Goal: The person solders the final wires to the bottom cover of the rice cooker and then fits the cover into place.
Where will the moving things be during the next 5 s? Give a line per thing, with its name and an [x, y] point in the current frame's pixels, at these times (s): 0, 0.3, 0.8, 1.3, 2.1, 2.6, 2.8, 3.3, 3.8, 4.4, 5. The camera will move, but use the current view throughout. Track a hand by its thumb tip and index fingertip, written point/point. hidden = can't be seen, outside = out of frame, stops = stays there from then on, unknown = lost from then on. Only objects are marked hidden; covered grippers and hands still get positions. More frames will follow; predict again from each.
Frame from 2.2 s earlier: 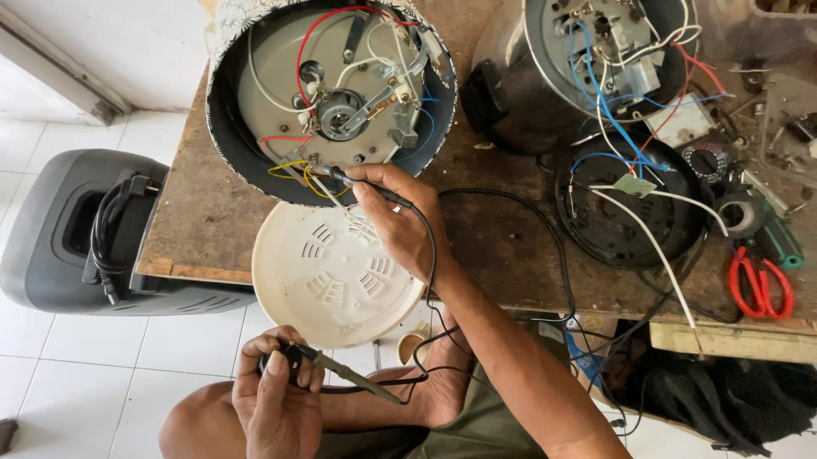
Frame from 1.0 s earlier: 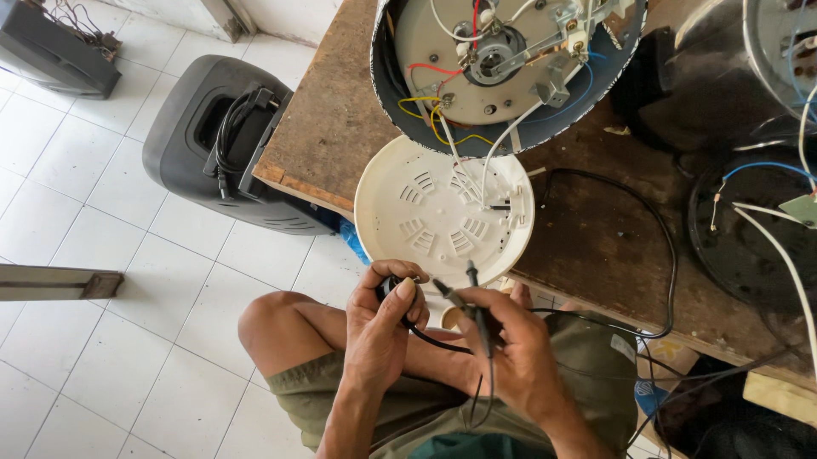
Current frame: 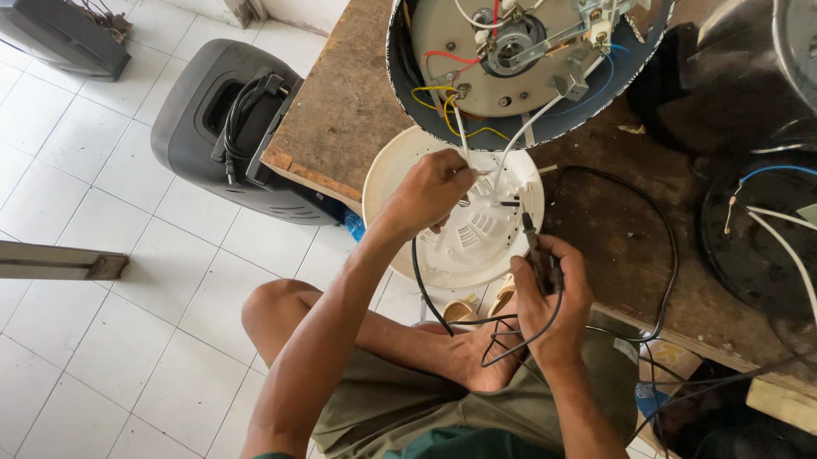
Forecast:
black power plug with cord: [435, 210] [435, 230] [443, 236] [444, 215] [451, 221] [453, 221] [451, 218] stops
black multimeter probe: [535, 246] [539, 244] [526, 277] [515, 269] [553, 234] [554, 217] [563, 216] [463, 310] [454, 305] stops
olive-grey multimeter probe: [537, 266] [542, 264] [503, 261] [485, 257] [486, 278] [487, 277] [486, 276] [471, 253] [481, 246] [478, 245] [475, 244]
left hand: [466, 182]/[470, 185] [459, 200]/[462, 211] [467, 201]/[470, 217] [475, 223]/[468, 213] [474, 233]/[470, 221] [476, 235]/[472, 225] [476, 230]/[469, 219] [472, 217]/[467, 211] [470, 215]/[468, 213] [471, 216]/[465, 219] [471, 219]/[466, 221]
right hand: [518, 267]/[542, 250] [522, 261]/[544, 243] [499, 283]/[504, 266] [501, 273]/[500, 244] [505, 216]/[506, 196] [508, 199]/[503, 186] [525, 197]/[516, 180] [476, 281]/[476, 255] [485, 291]/[476, 264] [484, 290]/[469, 263] [484, 289]/[464, 266]

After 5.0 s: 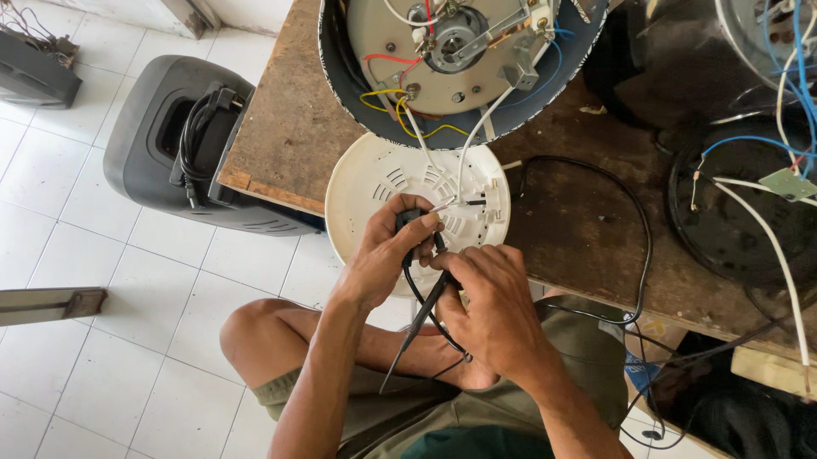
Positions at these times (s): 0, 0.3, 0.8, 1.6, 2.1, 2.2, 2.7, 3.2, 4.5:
black power plug with cord: [410, 223] [402, 217] [402, 218] [404, 217] [406, 216] [405, 215] [407, 222] [378, 250] hidden
black multimeter probe: [421, 317] [435, 303] [635, 171] [597, 102] [595, 106] [596, 107] [526, 245] [597, 262] [596, 241]
olive-grey multimeter probe: [442, 249] [445, 254] [458, 277] [457, 278] [458, 280] [458, 278] [457, 279] [575, 227] [644, 203]
left hand: [435, 223]/[431, 226] [426, 218]/[422, 213] [426, 219]/[424, 211] [429, 221]/[427, 214] [425, 224]/[424, 214] [424, 223]/[424, 213] [433, 227]/[428, 218] [404, 254]/[404, 234] unknown
right hand: [456, 294]/[433, 273] [452, 282]/[451, 252] [584, 153]/[587, 127] [571, 79]/[577, 60] [568, 81]/[573, 57] [564, 81]/[569, 59] [482, 242]/[491, 209] [565, 251]/[575, 222] [594, 229]/[607, 206]

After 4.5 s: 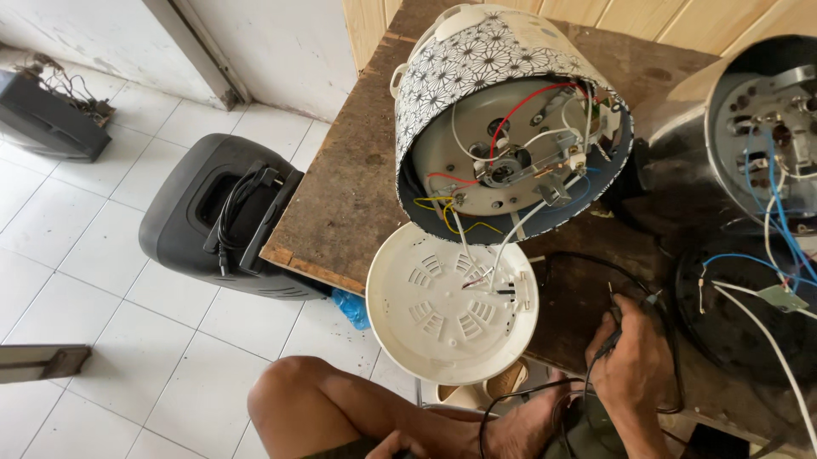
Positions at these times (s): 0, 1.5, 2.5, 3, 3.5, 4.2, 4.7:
white floral-patterned rice cooker: [511, 130] [511, 130] [511, 130] [522, 137] [523, 136] [531, 137] [535, 136]

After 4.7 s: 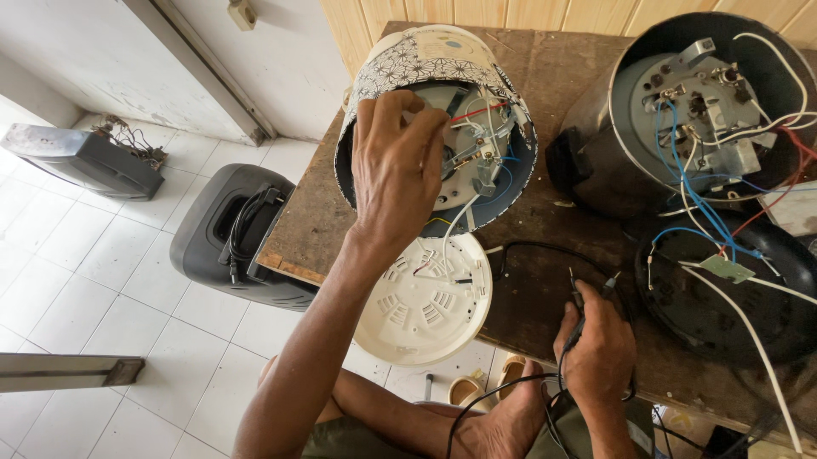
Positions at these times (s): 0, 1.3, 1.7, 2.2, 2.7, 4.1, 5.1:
black multimeter probe: [577, 316] [578, 316] [578, 316] [587, 275] [589, 117] [582, 110] [583, 117]
olive-grey multimeter probe: [609, 288] [611, 287] [610, 288] [577, 299] [538, 312] stops
left hand: [446, 130]/[445, 127] [455, 127]/[445, 135] [451, 128]/[442, 129] [453, 134]/[442, 128] [459, 138]/[450, 131] [458, 143]/[453, 148] [452, 158]/[434, 166]
right hand: [573, 313]/[581, 289] [573, 312]/[582, 289] [575, 312]/[583, 289] [580, 263]/[588, 231] [552, 106]/[573, 94] [564, 86]/[544, 94] [548, 112]/[553, 106]

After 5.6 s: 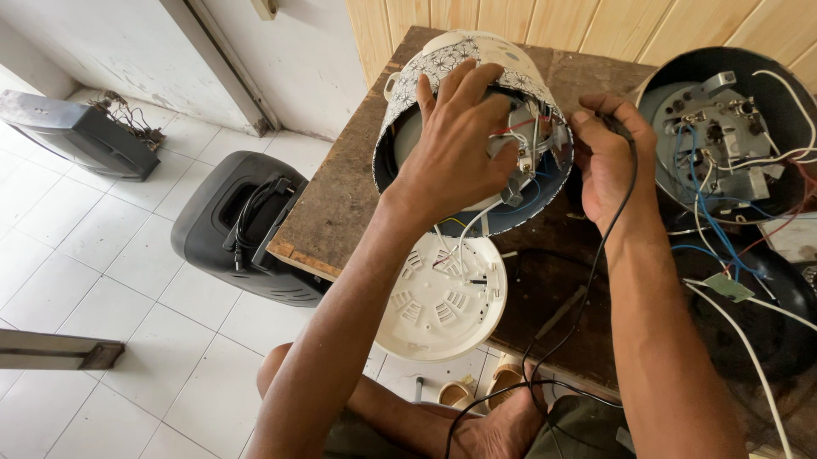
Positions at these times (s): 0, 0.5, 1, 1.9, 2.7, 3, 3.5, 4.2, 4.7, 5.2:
black multimeter probe: [614, 125] [605, 137] [595, 137] [597, 141] [612, 135] [617, 122] [634, 116] [609, 134] [641, 170] [634, 187]
white floral-patterned rice cooker: [474, 135] [470, 134] [467, 136] [469, 135] [466, 135] [465, 134] [466, 134] [444, 134] stops
narrow yellow circuit board: hidden hidden [535, 126] [525, 130] [544, 124] [559, 112] [567, 107] [548, 123] [563, 144] [560, 152]
left hand: [507, 153]/[496, 151] [496, 136]/[491, 137] [494, 139]/[490, 136] [482, 137]/[469, 141] [487, 133]/[478, 146] [491, 140]/[478, 145] [489, 138]/[488, 125] [432, 140]/[436, 130] [432, 143]/[435, 127] [441, 146]/[449, 129]
right hand: [576, 123]/[584, 112] [564, 132]/[581, 115] [544, 145]/[571, 115] [548, 149]/[572, 118] [569, 134]/[587, 118] [583, 127]/[600, 106] [600, 123]/[618, 97] [577, 128]/[588, 105] [601, 153]/[625, 137] [601, 172]/[618, 154]

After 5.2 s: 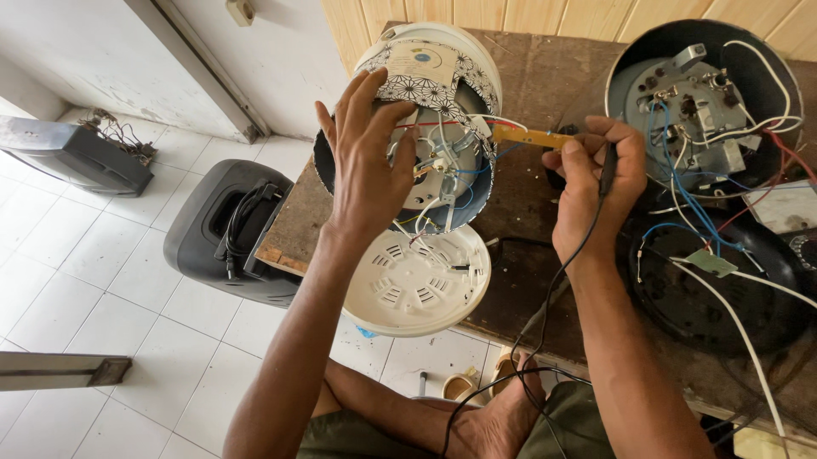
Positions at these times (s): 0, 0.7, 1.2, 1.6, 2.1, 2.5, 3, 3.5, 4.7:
black multimeter probe: [608, 167] [601, 166] [602, 175] [599, 170] [603, 160] [606, 148] [603, 179] [598, 207] [614, 188]
narrow yellow circuit board: [532, 138] [523, 132] [531, 139] [526, 133] [536, 130] [534, 119] [530, 132] [526, 156] [532, 149]
left hand: [412, 140]/[418, 122] [437, 161]/[450, 139] [448, 168]/[454, 146] [453, 181]/[457, 155] [410, 220]/[402, 189] [399, 246]/[394, 221] [413, 254]/[409, 223] [468, 248]/[464, 212] [516, 231]/[514, 191]
right hand: [574, 155]/[590, 135] [565, 149]/[584, 134] [571, 159]/[587, 142] [569, 149]/[587, 132] [584, 142]/[599, 125] [579, 137]/[599, 120] [566, 161]/[586, 145] [554, 183]/[580, 169] [577, 175]/[596, 151]

